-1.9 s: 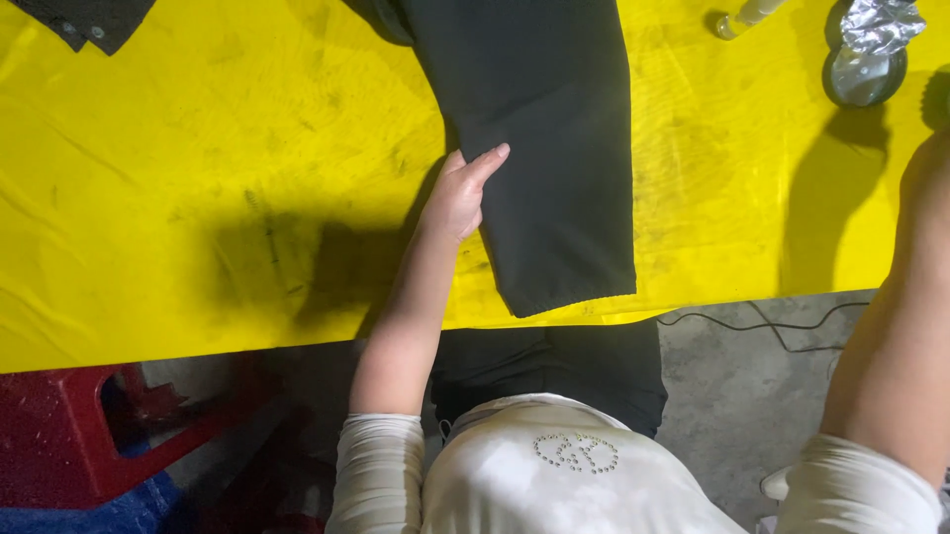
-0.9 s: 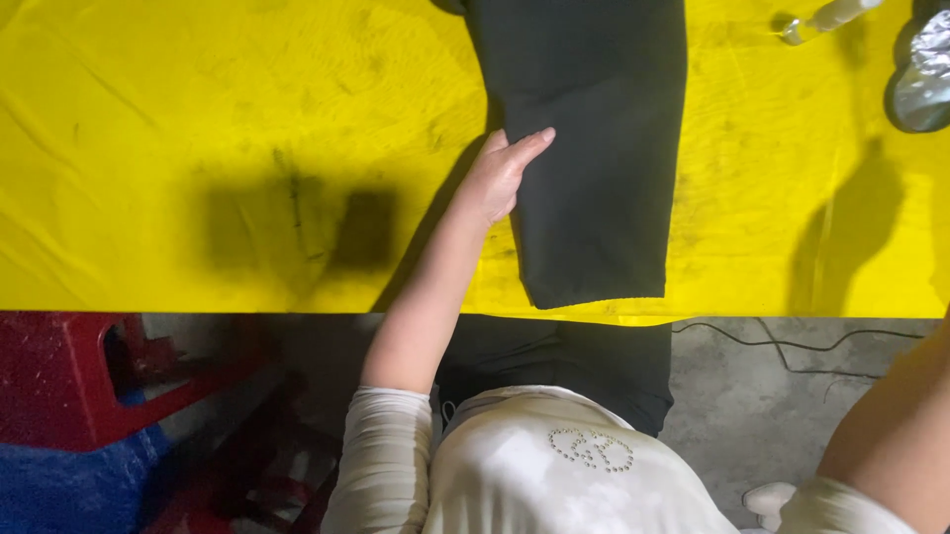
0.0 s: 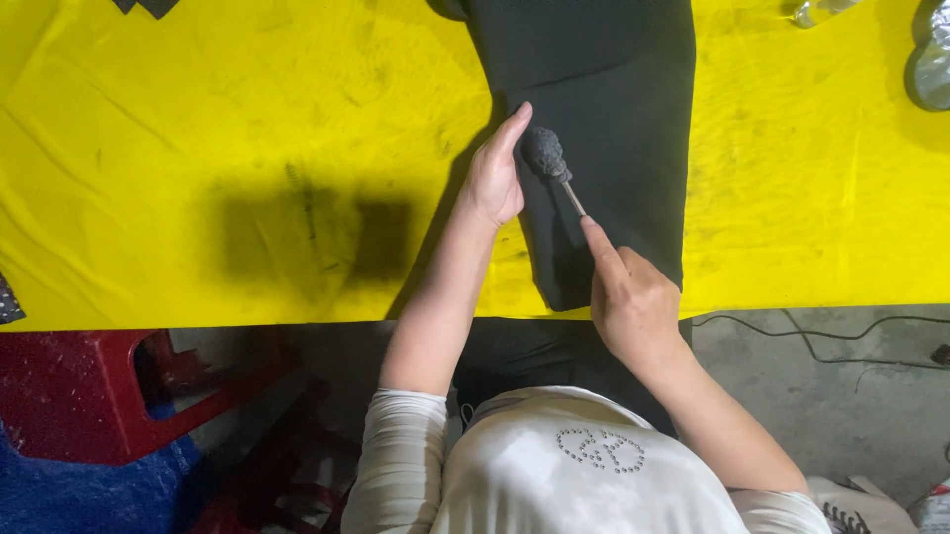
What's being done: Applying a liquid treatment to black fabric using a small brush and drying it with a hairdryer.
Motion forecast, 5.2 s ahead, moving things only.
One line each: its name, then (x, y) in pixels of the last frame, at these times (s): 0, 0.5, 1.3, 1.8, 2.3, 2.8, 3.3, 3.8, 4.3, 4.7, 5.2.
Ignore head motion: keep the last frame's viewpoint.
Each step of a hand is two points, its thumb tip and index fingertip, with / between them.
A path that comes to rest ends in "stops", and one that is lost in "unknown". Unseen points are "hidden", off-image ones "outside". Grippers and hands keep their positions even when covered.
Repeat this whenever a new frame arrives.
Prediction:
brush with dark padded head: (560, 175) (643, 144) (586, 169) (651, 172) (586, 149) (619, 162) (612, 148) (672, 126) (602, 189) (674, 186) (595, 177)
left hand: (498, 118)/(526, 112) (510, 120)/(537, 112) (517, 125)/(537, 114) (509, 125)/(533, 116) (512, 124)/(533, 114) (511, 122)/(536, 111) (503, 121)/(530, 114) (519, 123)/(543, 116) (510, 125)/(534, 119) (518, 125)/(541, 115) (510, 124)/(533, 118)
right hand: (609, 260)/(588, 229) (662, 240)/(651, 203) (639, 252)/(620, 216) (683, 255)/(667, 220) (638, 225)/(616, 194) (660, 249)/(639, 212) (649, 240)/(629, 206) (697, 212)/(681, 176) (658, 265)/(634, 235) (703, 263)/(689, 230) (656, 245)/(642, 224)

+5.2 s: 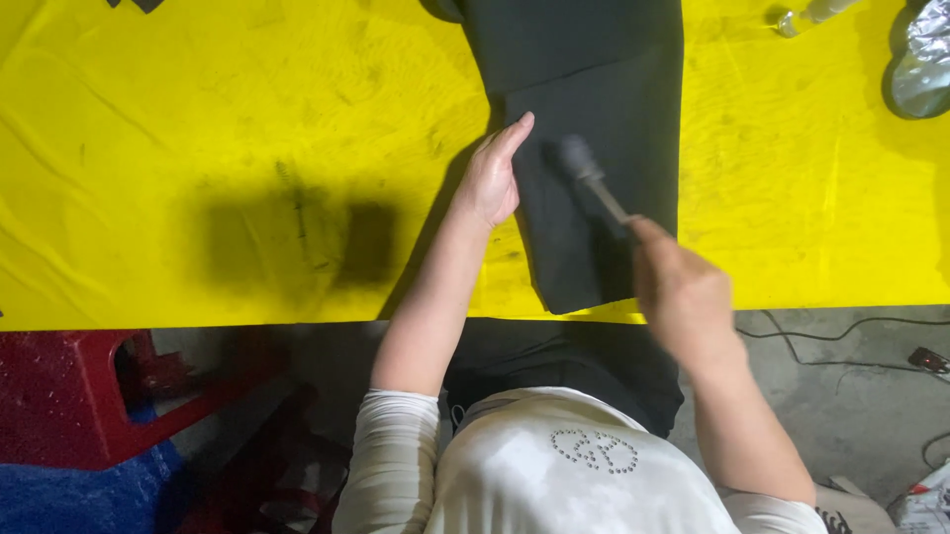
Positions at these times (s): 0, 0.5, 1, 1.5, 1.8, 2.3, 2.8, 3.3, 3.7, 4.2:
brush with dark padded head: (591, 177) (596, 137) (677, 130) (690, 157) (677, 163) (916, 144) (896, 111) (887, 108) stops
small clear spray bottle: (813, 13) (813, 13) (813, 13) (813, 13) (813, 13) (813, 13) (813, 13) (813, 13) (841, 10) (685, 140)
black fabric garment: (594, 128) (577, 142) (591, 134) (591, 135) (591, 132) stops
left hand: (506, 124)/(529, 118) (509, 123)/(532, 117) (514, 127)/(540, 117) (509, 129)/(533, 119) (516, 132)/(536, 122) (531, 119)/(539, 114) (533, 118)/(539, 116) (529, 121)/(535, 116) (527, 123)/(537, 118) (520, 172)/(536, 127)
right hand: (650, 245)/(637, 224) (636, 218)/(622, 185) (687, 221)/(677, 178) (693, 246)/(685, 210) (698, 252)/(686, 212) (884, 222)/(898, 203) (875, 186)/(885, 163) (860, 94)/(915, 60) (830, 8)/outside (645, 170)/(663, 112)

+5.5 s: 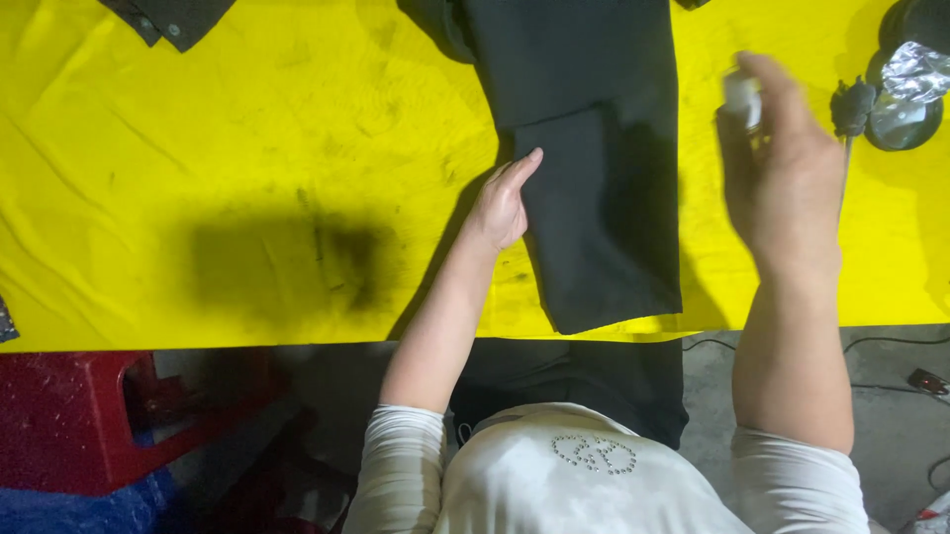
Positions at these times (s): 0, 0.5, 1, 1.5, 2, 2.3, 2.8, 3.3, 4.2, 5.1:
small clear spray bottle: (744, 104) (833, 67) (804, 78) stops
light blue hairdryer: outside outside outside outside outside (759, 202) (706, 186) (764, 217) outside outside
left hand: (530, 166)/(543, 152) (532, 177)/(542, 157) (522, 166)/(537, 157) (532, 158)/(540, 153) (523, 184)/(536, 160) (530, 158)/(543, 152) (538, 190)/(545, 154) (536, 154)/(545, 149) (529, 157)/(545, 156) (512, 128)/(557, 116)
right hand: (720, 119)/(744, 62) (828, 51)/(875, 37) (805, 80)/(883, 45) outside outside/(930, 277) (752, 281)/(734, 263) (691, 266)/(701, 241) (762, 300)/(742, 265) (945, 207)/outside unknown

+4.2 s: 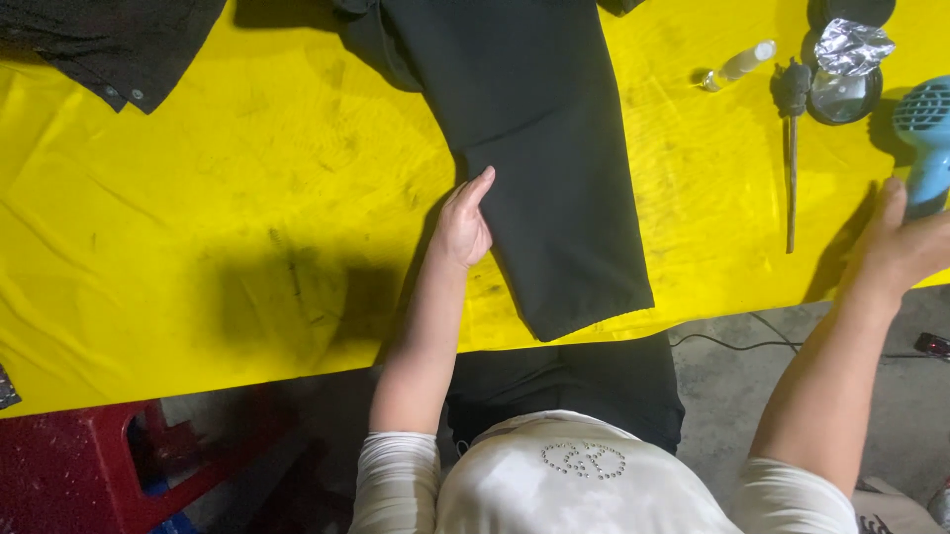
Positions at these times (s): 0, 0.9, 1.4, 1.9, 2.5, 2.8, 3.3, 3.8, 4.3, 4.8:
brush with dark padded head: (791, 148) hidden hidden hidden (583, 117) (555, 122) (585, 102) (576, 99) (592, 112) (547, 139)
left hand: (482, 175)/(500, 171) (456, 151)/(501, 134) (467, 151)/(488, 140) (467, 138)/(489, 135) (466, 141)/(491, 133) (464, 124)/(478, 115) (476, 125)/(490, 115) (474, 128)/(489, 121) (477, 134)/(488, 129) (475, 137)/(485, 135)

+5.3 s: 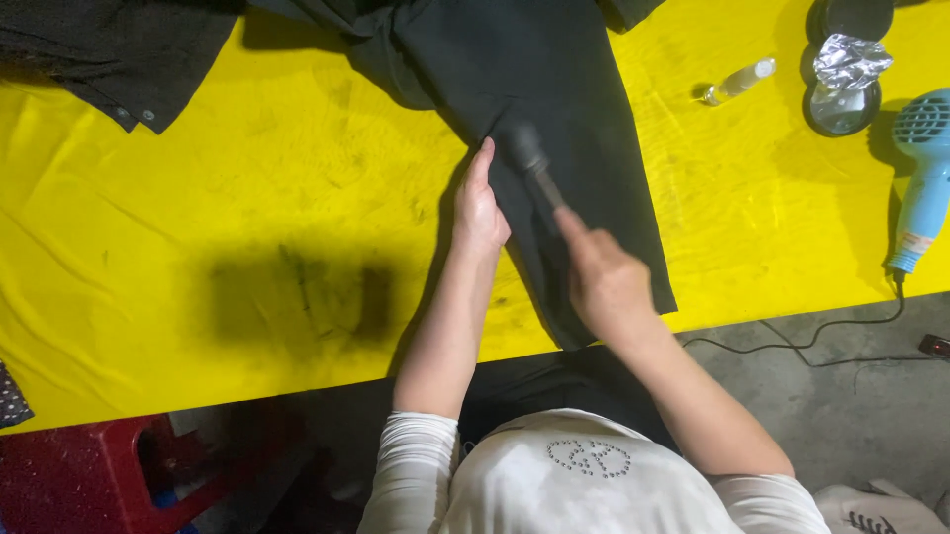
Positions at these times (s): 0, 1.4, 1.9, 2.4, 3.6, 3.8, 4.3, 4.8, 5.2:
brush with dark padded head: (536, 165) (559, 126) (639, 143) (871, 104) (804, 127) (792, 136) stops
small clear spray bottle: (739, 82) (739, 82) (739, 82) (739, 82) (739, 82) (739, 82) (727, 102) (607, 142) (581, 186)
black fabric garment: (564, 154) (544, 159) (562, 155) (573, 147) (577, 146) (578, 151) (574, 152) (556, 161) (559, 166)
left hand: (487, 146)/(502, 144) (491, 142)/(505, 141) (498, 137)/(513, 136) (503, 137)/(520, 137) (507, 138)/(525, 134) (510, 139)/(524, 135) (510, 138)/(517, 136) (498, 145)/(502, 139) (510, 192)/(510, 140)
right hand: (580, 260)/(561, 217) (599, 213)/(580, 170) (661, 237)/(656, 190) (833, 191)/(843, 156) (778, 191)/(797, 170) (750, 156)/(798, 122) (712, 103)/(751, 58) (586, 181)/(589, 112) (579, 215)/(561, 146)

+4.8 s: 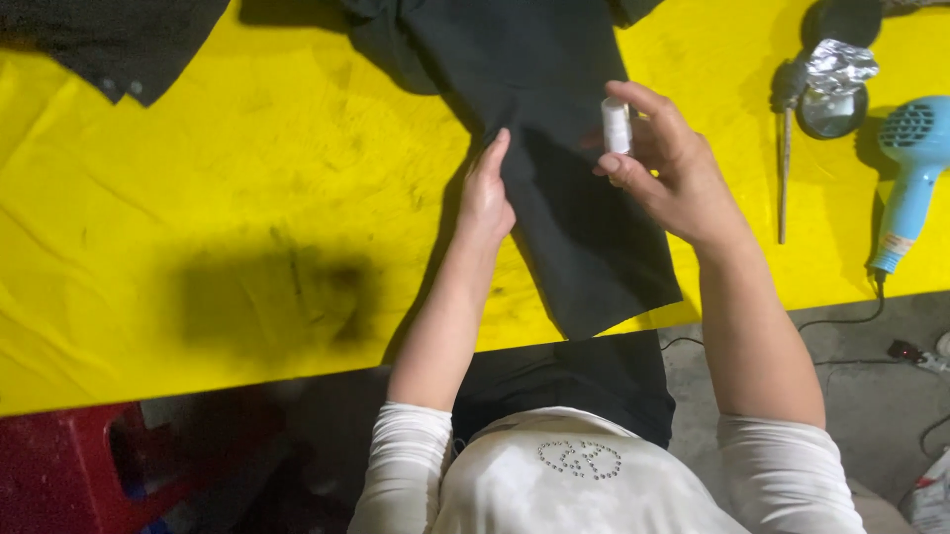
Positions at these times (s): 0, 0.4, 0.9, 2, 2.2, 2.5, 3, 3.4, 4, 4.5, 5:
small clear spray bottle: (616, 131) (590, 173) (619, 154) (671, 75) (682, 59) (596, 75) (671, 69) (728, 65) (714, 73) stops
light blue hairdryer: (920, 153) (920, 153) (920, 153) (920, 153) (920, 153) (920, 153) (920, 153) (920, 153) (920, 153) (928, 148) (853, 133)
black fabric garment: (561, 151) (562, 158) (570, 168) (569, 171) (573, 164) (565, 165) (560, 167) (574, 159) (576, 149) (571, 149) (570, 162)
left hand: (505, 131)/(508, 127) (512, 182)/(515, 130) (505, 132)/(513, 126) (502, 135)/(508, 124) (498, 129)/(510, 124) (499, 125)/(504, 124) (499, 133)/(507, 126) (507, 128)/(522, 127) (512, 126)/(527, 123) (511, 129)/(526, 128) (505, 132)/(517, 124)
right hand: (596, 167)/(604, 96) (588, 199)/(574, 130) (594, 163)/(609, 121) (580, 136)/(548, 100) (648, 35)/(653, 10) (595, 93)/(587, 45) (600, 133)/(577, 80) (711, 67)/(746, 42) (831, 124)/(931, 98) (882, 191)/(925, 199) (873, 232)/(855, 201)

